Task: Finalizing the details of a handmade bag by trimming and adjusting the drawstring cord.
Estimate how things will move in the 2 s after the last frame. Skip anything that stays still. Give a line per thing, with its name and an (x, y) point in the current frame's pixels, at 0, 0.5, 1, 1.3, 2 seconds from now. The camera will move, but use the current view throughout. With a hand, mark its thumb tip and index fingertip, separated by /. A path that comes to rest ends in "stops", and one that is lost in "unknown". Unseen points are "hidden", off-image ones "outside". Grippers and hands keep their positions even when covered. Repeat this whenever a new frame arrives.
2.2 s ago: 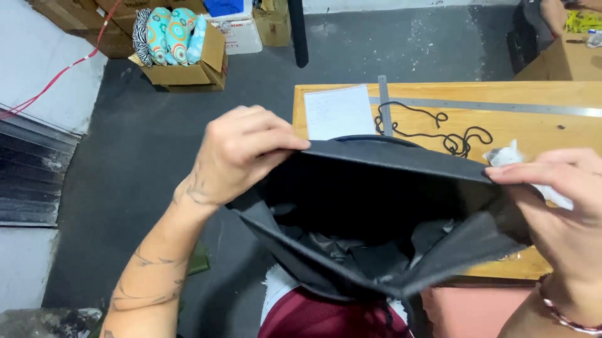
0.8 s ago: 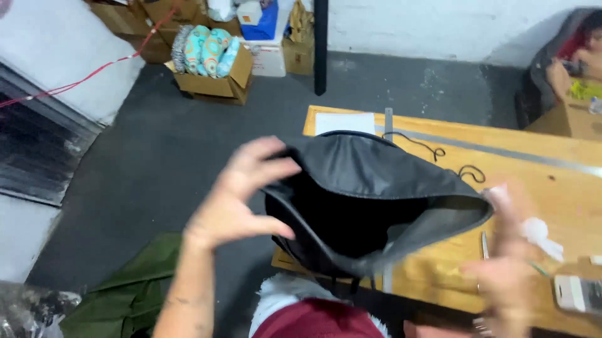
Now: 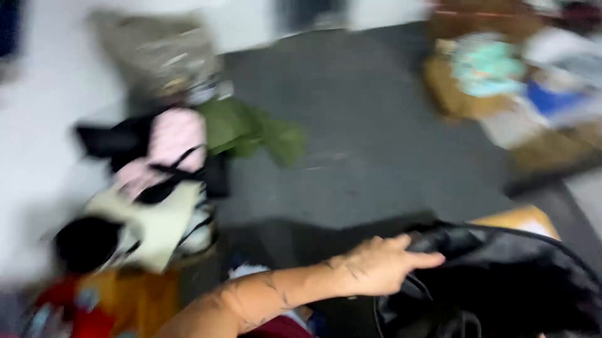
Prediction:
large dinosaur-print bag with black lining: (489, 286) (169, 180) outside (43, 143) (65, 141)
left hand: (400, 269)/(442, 259) (190, 211)/(153, 181) (110, 192)/(110, 194) (89, 197)/(85, 206) (209, 233)/(212, 233)

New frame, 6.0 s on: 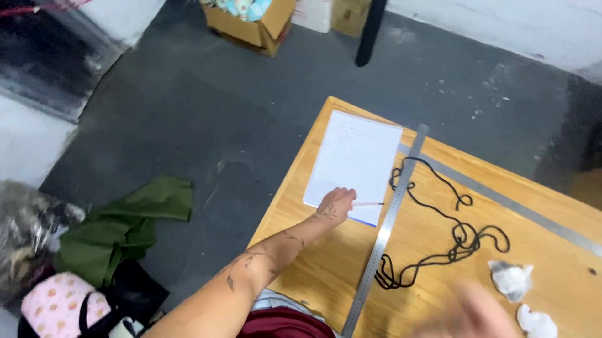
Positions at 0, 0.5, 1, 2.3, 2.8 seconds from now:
pen: (367, 204) (367, 201) (409, 233) (404, 255) (393, 249)
shorter metal ruler: (386, 228) (398, 214) (449, 235) (444, 248) (444, 248)
left hand: (343, 206)/(352, 201) (346, 205)/(349, 203) (404, 239)/(400, 246) (270, 188)/(271, 199) (268, 185)/(274, 201)
right hand: (424, 266)/(433, 252) (378, 271)/(383, 240) (420, 283)/(429, 258) (411, 247)/(407, 247) (395, 239)/(400, 239)

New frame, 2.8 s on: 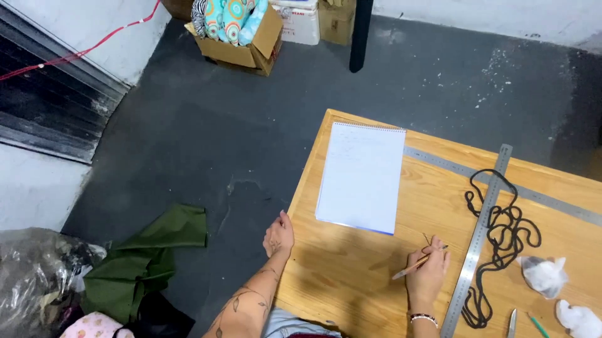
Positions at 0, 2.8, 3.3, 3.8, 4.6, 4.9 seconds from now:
pen: (419, 263) (421, 244) (421, 244) (421, 244) (418, 229) (402, 219)
spiral notepad: (361, 177) (361, 177) (361, 177) (361, 177) (364, 181) (360, 191)

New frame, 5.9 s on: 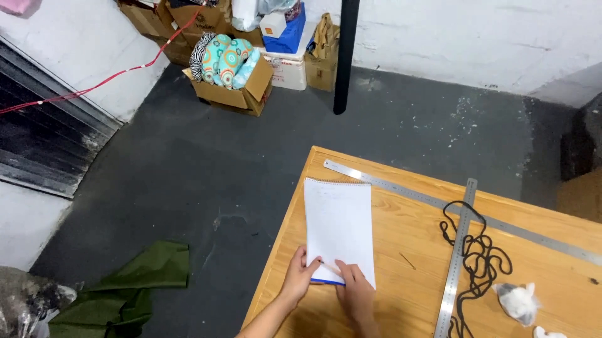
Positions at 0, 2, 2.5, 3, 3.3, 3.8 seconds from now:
left hand: (320, 257)/(318, 252) outside outside outside outside outside

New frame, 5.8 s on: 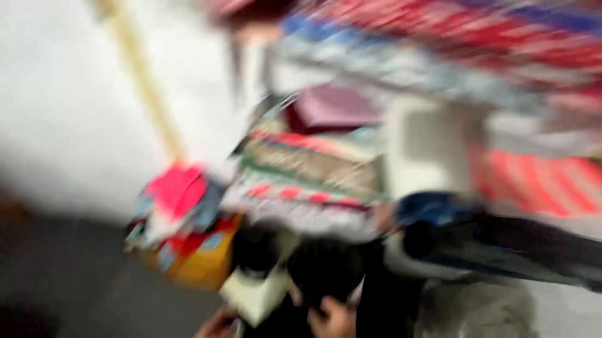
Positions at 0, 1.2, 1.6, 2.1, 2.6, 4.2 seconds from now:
small pink patterned bag with black lining: (325, 270) outside hidden hidden hidden hidden

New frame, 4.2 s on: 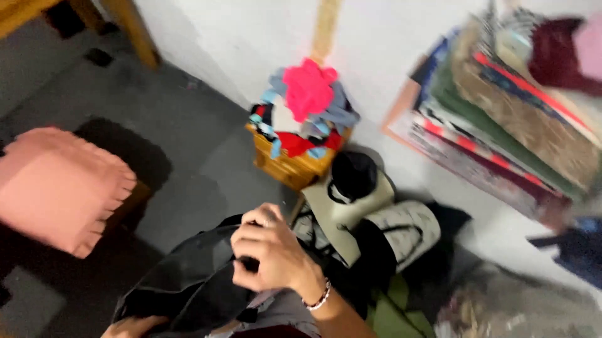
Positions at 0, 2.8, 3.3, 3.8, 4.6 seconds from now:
large pink patterned bag with black lining: (202, 286) hidden hidden outside outside
black fabric piece: hidden (478, 246) (419, 256) (204, 292) outside
right hand: (236, 263)/(246, 264) (463, 255)/(464, 254) (417, 276)/(419, 277) (210, 334)/(226, 322) outside

